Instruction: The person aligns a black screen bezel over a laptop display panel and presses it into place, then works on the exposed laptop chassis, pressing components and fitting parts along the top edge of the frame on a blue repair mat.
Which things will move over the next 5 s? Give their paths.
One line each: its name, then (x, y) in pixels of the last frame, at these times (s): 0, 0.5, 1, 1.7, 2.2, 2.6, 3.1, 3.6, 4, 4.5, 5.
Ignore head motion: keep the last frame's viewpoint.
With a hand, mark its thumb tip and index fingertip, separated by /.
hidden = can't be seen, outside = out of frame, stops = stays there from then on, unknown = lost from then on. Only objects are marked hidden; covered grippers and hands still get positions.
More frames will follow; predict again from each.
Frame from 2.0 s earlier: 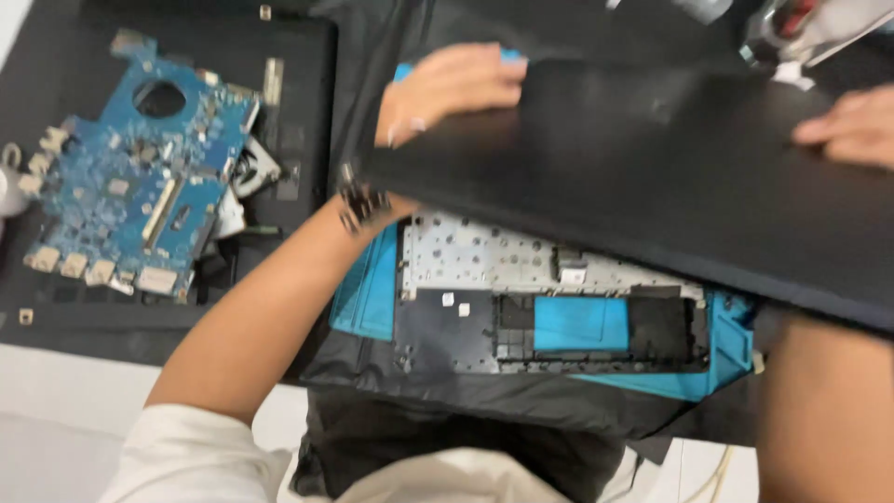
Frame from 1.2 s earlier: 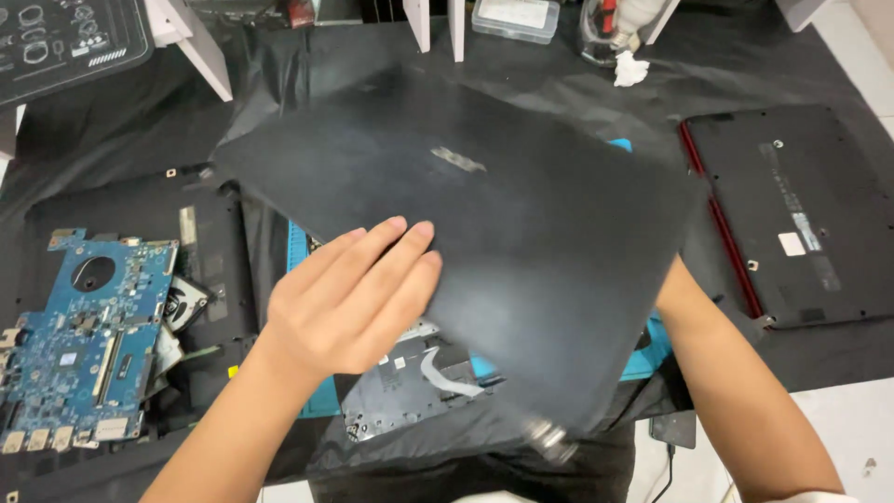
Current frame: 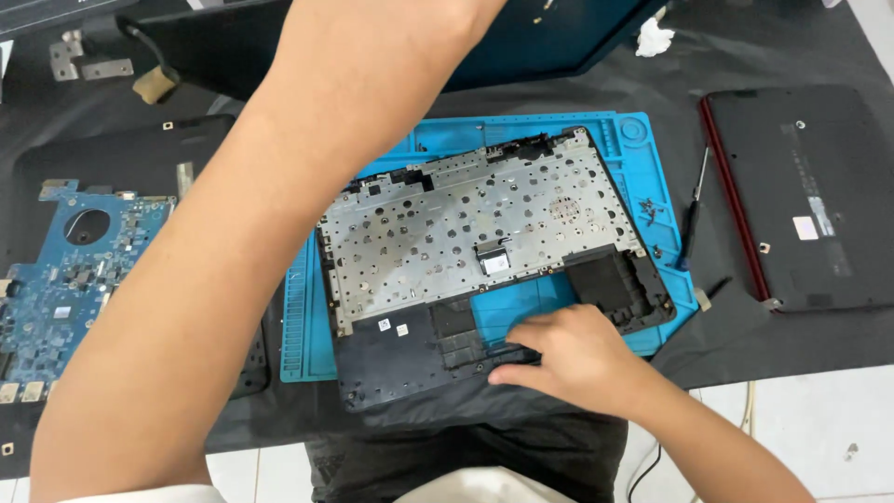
black laptop lid with display panel: hidden hidden (484, 88) (518, 129) (538, 154) (552, 154) (513, 348) (509, 322) (509, 322) (509, 322) hidden
laptop palmrest chassis with silver keyboard plate: (482, 258) (475, 257) (490, 236) (476, 243) (472, 257) (466, 256) (464, 254) (449, 233) (424, 215) (364, 200) (426, 268)
right hand: (499, 382)/(522, 351) (501, 415)/(521, 380) (495, 394)/(515, 366) (487, 411)/(516, 376) (491, 425)/(515, 388) (485, 421)/(509, 382) (483, 427)/(506, 384) (479, 414)/(505, 358) (485, 371)/(513, 307) (450, 264)/(473, 200) (459, 400)/(464, 359)

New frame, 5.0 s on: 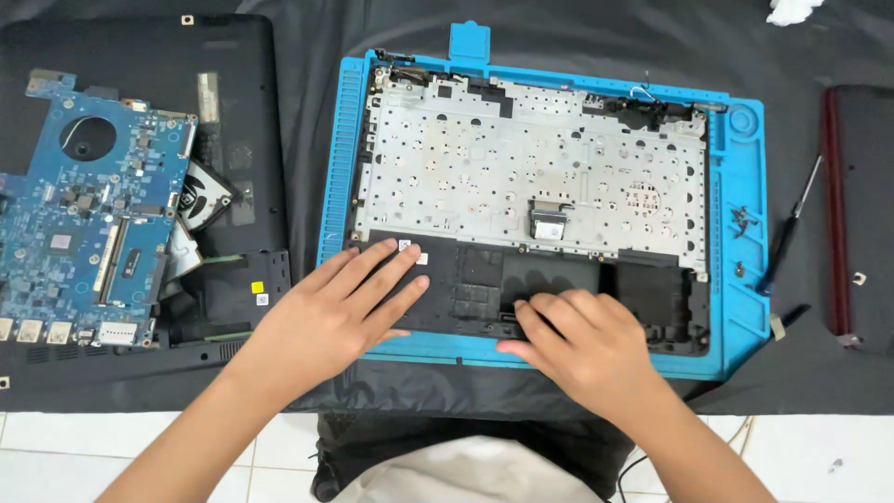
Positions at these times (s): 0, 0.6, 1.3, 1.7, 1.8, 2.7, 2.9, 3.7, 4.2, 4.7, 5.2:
left hand: (401, 332)/(418, 275) (393, 180)/(396, 136) (394, 114)/(401, 89) (382, 111)/(401, 88) (383, 113)/(403, 88) (398, 136)/(398, 124) (399, 134)/(399, 123) (389, 131)/(403, 99) (407, 133)/(396, 87) (383, 129)/(378, 61) (373, 129)/(368, 53)
right hand: (506, 346)/(523, 308) (503, 340)/(510, 304) (503, 348)/(511, 307) (532, 314)/(517, 277) (515, 214)/(497, 193) (446, 64)/(447, 63) (441, 58)/(443, 57) (467, 83)/(435, 82) (453, 85)/(425, 83) (412, 129)/(415, 87) (416, 125)/(413, 100)

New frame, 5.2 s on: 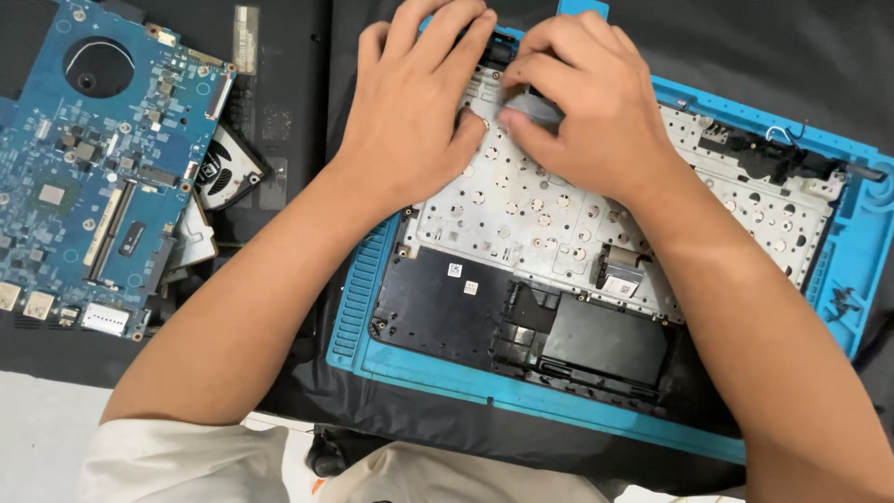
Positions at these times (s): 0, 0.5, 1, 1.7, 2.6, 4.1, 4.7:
left hand: (459, 112)/(479, 23) (465, 77)/(483, 35) (466, 101)/(469, 80) (472, 124)/(460, 95) (511, 159)/(520, 63) (728, 218)/(766, 204) (724, 224)/(750, 207)
right hand: (511, 117)/(517, 90) (544, 74)/(523, 39) (543, 92)/(506, 76) (529, 145)/(500, 91) (833, 209)/(856, 178) (822, 240)/(805, 212) (824, 245)/(803, 226)

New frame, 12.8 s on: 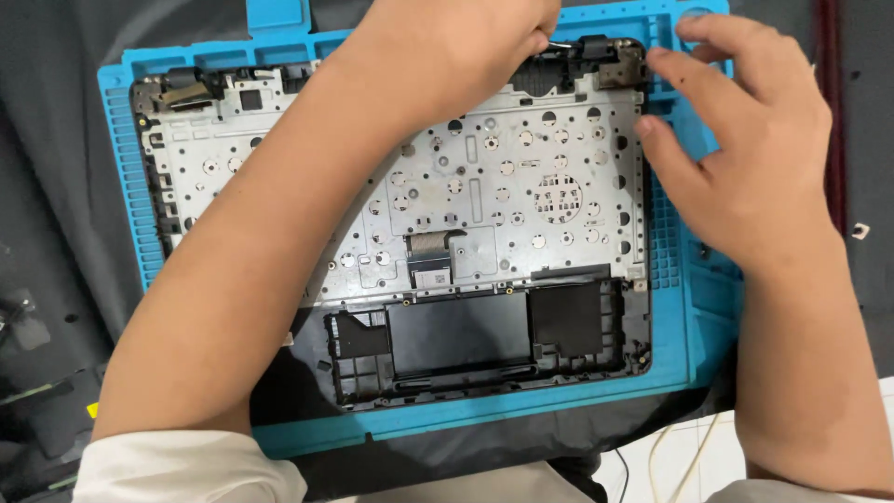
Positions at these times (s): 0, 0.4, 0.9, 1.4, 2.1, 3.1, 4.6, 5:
left hand: (535, 34)/(530, 23) (508, 41)/(509, 39) (497, 49)/(511, 45) (511, 50)/(507, 47) (499, 60)/(490, 60) (506, 63)/(489, 55) (518, 65)/(499, 43) (520, 83)/(519, 68)
right hand: (669, 129)/(670, 82) (628, 135)/(636, 85) (628, 119)/(627, 70) (564, 101)/(553, 59) (563, 114)/(545, 74) (558, 122)/(542, 72) (584, 110)/(562, 72) (580, 111)/(559, 74)

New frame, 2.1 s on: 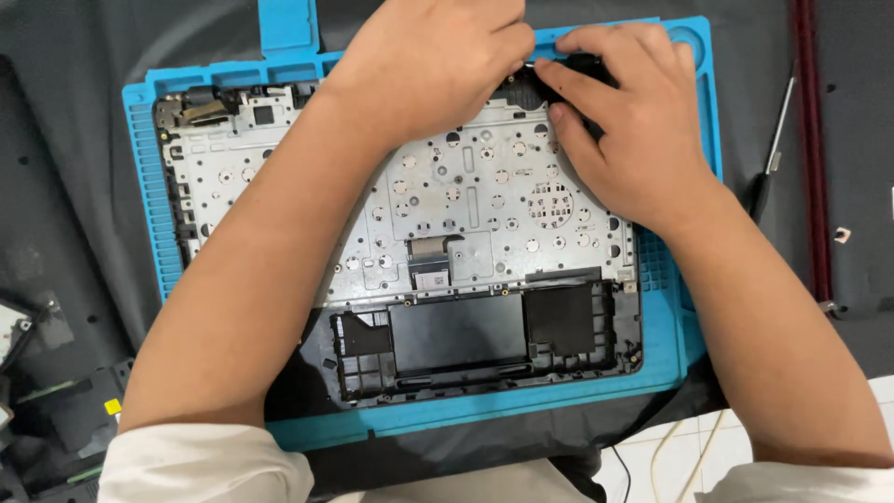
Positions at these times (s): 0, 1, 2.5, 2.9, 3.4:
left hand: (501, 61)/(492, 61) (507, 64)/(490, 55) (519, 66)/(501, 44) (521, 85)/(521, 69) (499, 58)/(495, 47)
right hand: (563, 116)/(547, 75) (558, 124)/(544, 74) (584, 113)/(564, 74) (580, 113)/(561, 76) (575, 115)/(554, 69)

